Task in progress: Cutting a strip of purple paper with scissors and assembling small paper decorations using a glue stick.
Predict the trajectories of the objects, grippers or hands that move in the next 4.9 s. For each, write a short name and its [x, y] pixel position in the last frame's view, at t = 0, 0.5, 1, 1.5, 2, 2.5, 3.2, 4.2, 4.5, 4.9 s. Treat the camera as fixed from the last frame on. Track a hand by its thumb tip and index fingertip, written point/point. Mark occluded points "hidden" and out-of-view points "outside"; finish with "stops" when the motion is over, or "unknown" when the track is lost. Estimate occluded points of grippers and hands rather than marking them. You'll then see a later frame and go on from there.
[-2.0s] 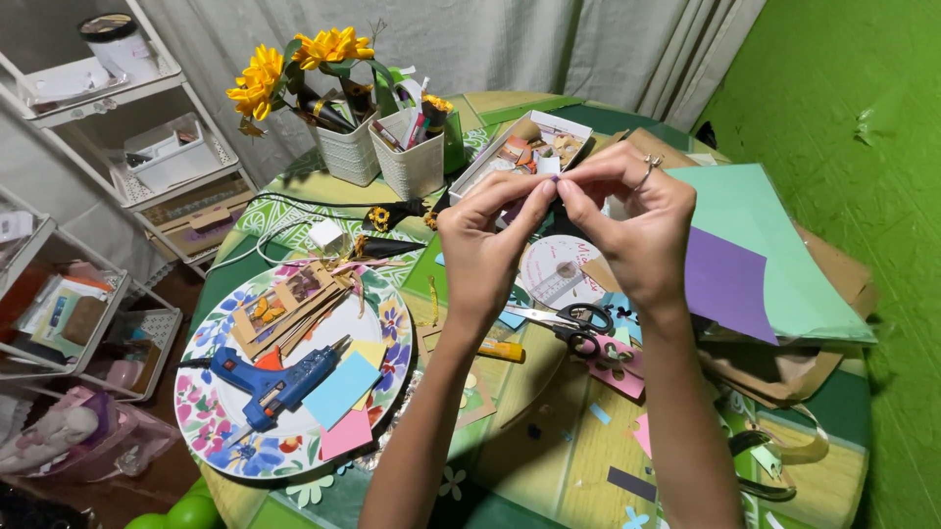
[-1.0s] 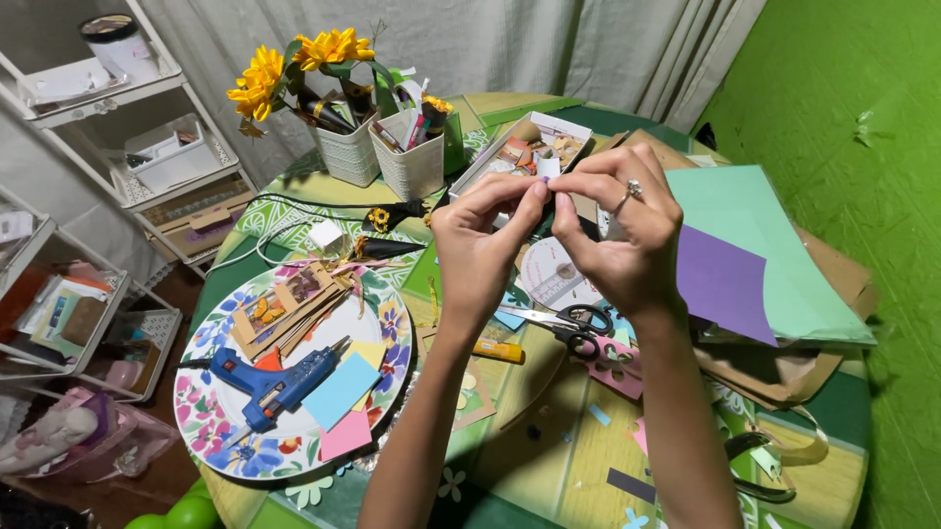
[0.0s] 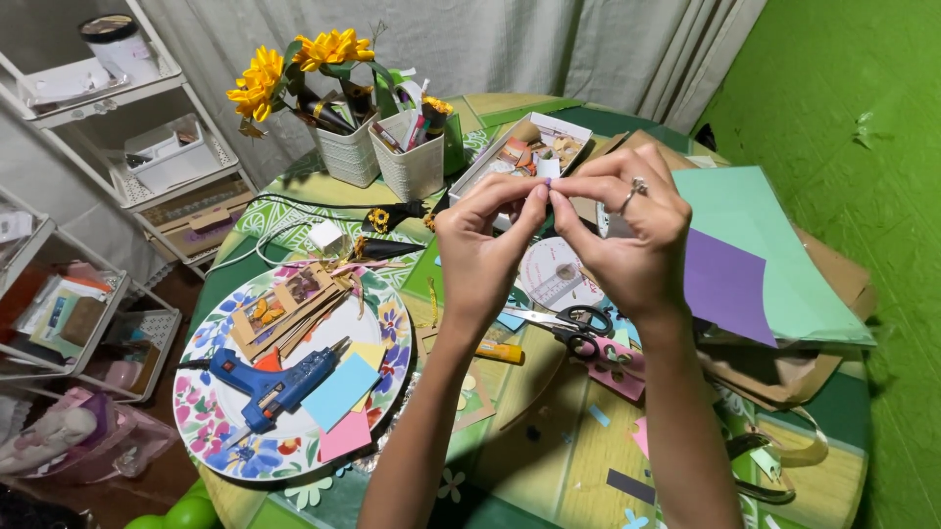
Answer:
right hand: [554, 184]/[552, 181] [558, 190]/[562, 179] [580, 180]/[576, 162] [562, 190]/[566, 181] [559, 184]/[559, 182] [561, 192]/[560, 180] [564, 185]/[569, 179] [561, 192]/[567, 182] [561, 191]/[570, 182] [561, 184]/[562, 185]

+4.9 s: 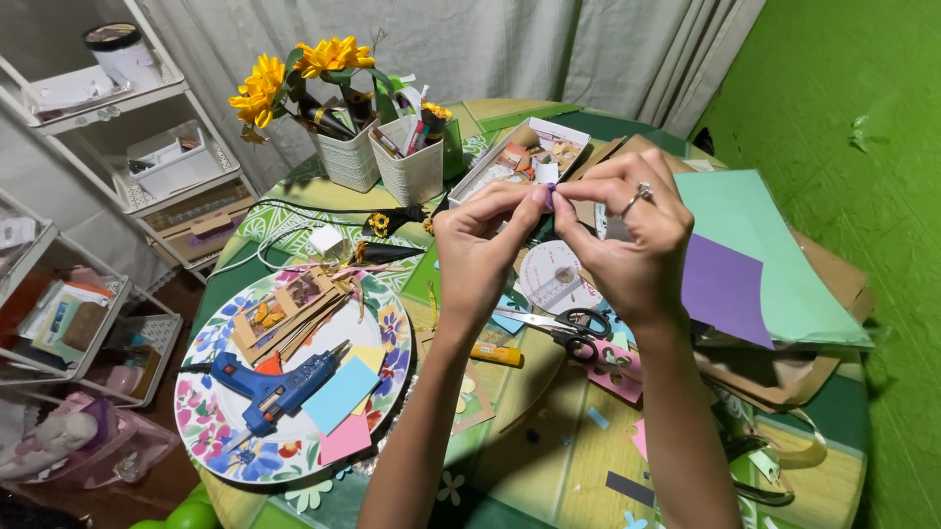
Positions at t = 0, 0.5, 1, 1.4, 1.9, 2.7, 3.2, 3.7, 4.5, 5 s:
small purple paper flower: [548, 191] [541, 193] [550, 189] [560, 197] [556, 232] [486, 288] [497, 336] [520, 354] [533, 362] [517, 352]
yellow and white glue stick: [491, 353] [491, 353] [491, 353] [491, 353] [491, 353] [508, 344] [560, 373] [564, 379] [574, 320] [562, 373]
left hand: [546, 194]/[551, 186] [541, 192]/[542, 183] [547, 191]/[553, 183] [560, 202]/[559, 194] [560, 244]/[558, 234] [479, 296]/[485, 294] [495, 343]/[497, 336] [520, 365]/[520, 352] [525, 365]/[531, 359] [519, 356]/[519, 349]
right hand: [557, 187]/[557, 189] [556, 203]/[541, 199] [553, 201]/[555, 187] [557, 204]/[560, 200] [561, 234]/[562, 227] [509, 358]/[504, 332] [554, 386]/[565, 355] [556, 392]/[571, 366] [590, 330]/[600, 310] [544, 383]/[556, 363]

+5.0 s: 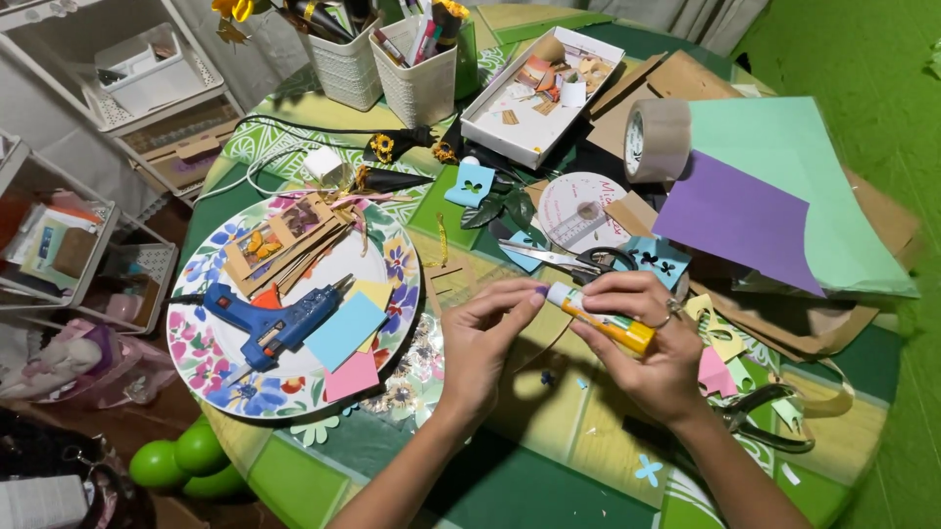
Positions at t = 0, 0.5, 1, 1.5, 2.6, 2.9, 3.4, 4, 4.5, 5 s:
small purple paper flower: [543, 291] [512, 263] [511, 169] [562, 225] [610, 267] [619, 270] [622, 275] [606, 268] [602, 262] [611, 268]
yellow and white glue stick: [600, 316] [618, 270] [561, 286] hidden [558, 306] stops
left hand: [546, 296]/[545, 288] [510, 272]/[513, 268] [505, 178]/[508, 173] [558, 232]/[559, 220] [612, 279]/[616, 264] [619, 287]/[624, 267] [630, 287]/[623, 267] [608, 274]/[603, 261] [605, 271]/[604, 252] [613, 278]/[611, 264]
right hand: [571, 326]/[587, 304] [587, 276]/[613, 258] [548, 304]/[572, 250] [601, 268]/[598, 239] [616, 266]/[610, 262] [620, 268]/[617, 266] [623, 271]/[624, 272] [615, 271]/[606, 262] [613, 274]/[607, 260] [606, 280]/[612, 263]

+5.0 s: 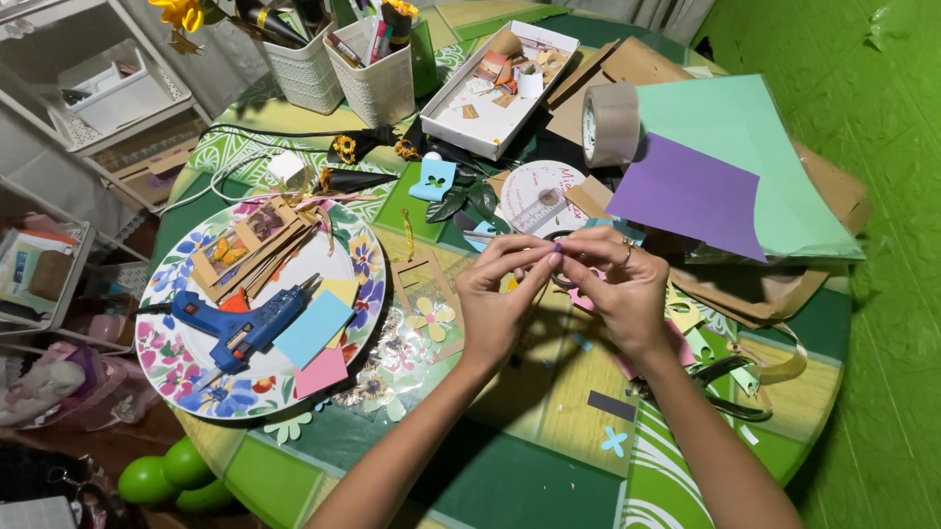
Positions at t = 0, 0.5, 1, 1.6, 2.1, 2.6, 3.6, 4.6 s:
small purple paper flower: [557, 248] [554, 248] [564, 245] [574, 244] [563, 252] [561, 253] hidden [600, 314]
left hand: [559, 257]/[555, 243] [554, 255]/[553, 249] [551, 254]/[554, 243] [551, 257]/[553, 243] [568, 268]/[558, 240] [562, 258]/[557, 239] [451, 256]/[450, 247] [525, 327]/[527, 316]
right hand: [555, 260]/[559, 244] [554, 258]/[556, 244] [571, 248]/[571, 244] [575, 246]/[574, 246] [563, 255]/[568, 250] [563, 260]/[566, 253] [553, 342]/[557, 344] [596, 314]/[590, 315]

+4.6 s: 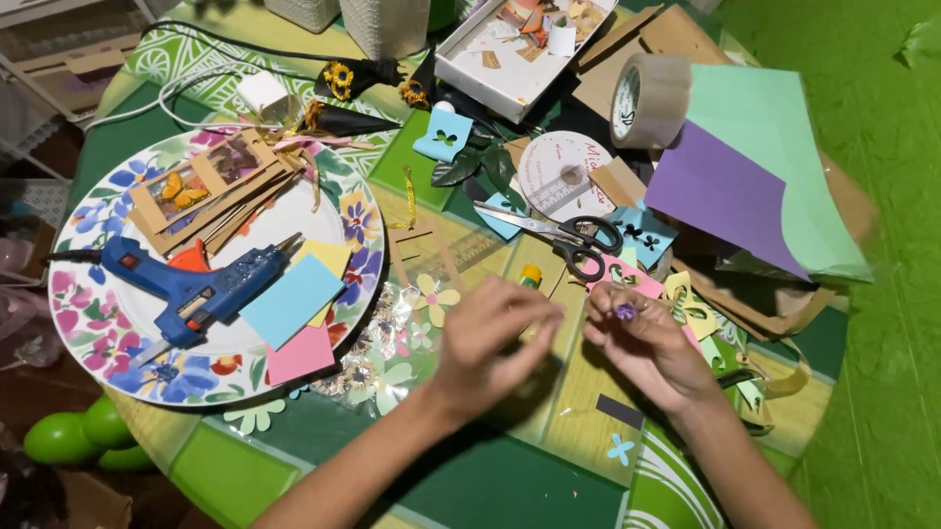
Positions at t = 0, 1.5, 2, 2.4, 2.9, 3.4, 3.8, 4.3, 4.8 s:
small purple paper flower: [625, 312] [588, 331] [551, 335] [547, 334] [549, 332] [547, 333] [548, 333] hidden hidden
tiny tan flower: [536, 333] [536, 333] [536, 333] [536, 333] [536, 333] [536, 333] [536, 333] [555, 329] [575, 324]
left hand: [554, 322]/[560, 312] [579, 356]/[585, 339] [438, 228]/[452, 221] [457, 238]/[475, 236] [464, 241]/[479, 240] [466, 243]/[480, 242] [466, 244]/[481, 243] [471, 245]/[483, 245] [544, 320]/[558, 303]
right hand: [620, 312]/[614, 312] [585, 334]/[586, 337] [560, 333]/[559, 332] [562, 331]/[559, 335] [558, 330]/[553, 330] [558, 331]/[551, 330] [563, 331]/[557, 328] [544, 339]/[534, 330] [578, 324]/[573, 319]

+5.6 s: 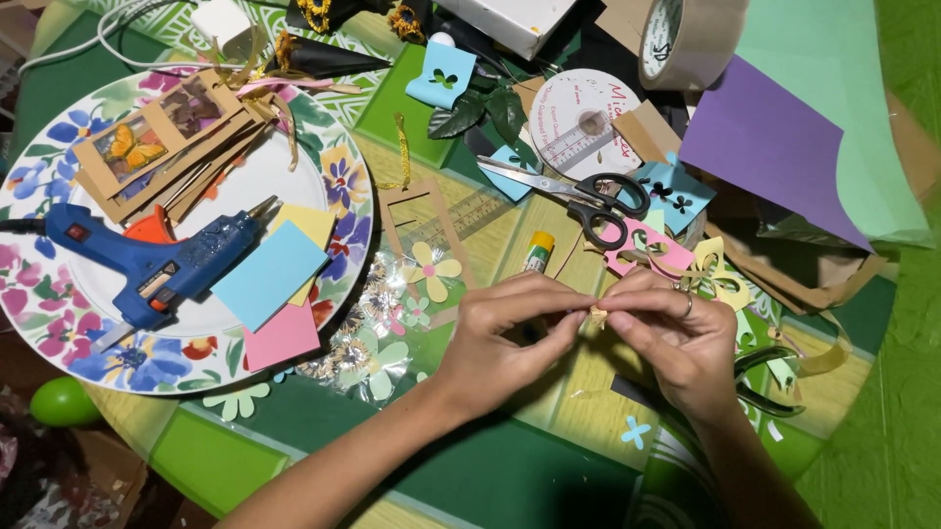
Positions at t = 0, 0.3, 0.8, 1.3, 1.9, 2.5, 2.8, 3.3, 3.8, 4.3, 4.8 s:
tiny tan flower: [595, 317] [599, 319] [603, 322] [597, 326] [571, 314] [559, 315] [554, 316] [545, 317] stops
left hand: [587, 312]/[601, 303] [591, 317]/[598, 303] [592, 321]/[606, 323] [584, 325]/[596, 327] [558, 300]/[568, 261] [495, 230]/[503, 211] [493, 231]/[504, 218] [491, 229]/[501, 223] [496, 229]/[505, 226] [497, 233]/[506, 229] [503, 241]/[510, 237]
right hand: [612, 319]/[602, 308] [610, 319]/[602, 308] [600, 331]/[600, 312] [603, 336]/[597, 324] [578, 329]/[580, 323] [555, 318]/[552, 323] [565, 320]/[552, 320] [591, 311]/[582, 305] [573, 315]/[574, 316] [577, 313]/[575, 318] [574, 307]/[572, 308]

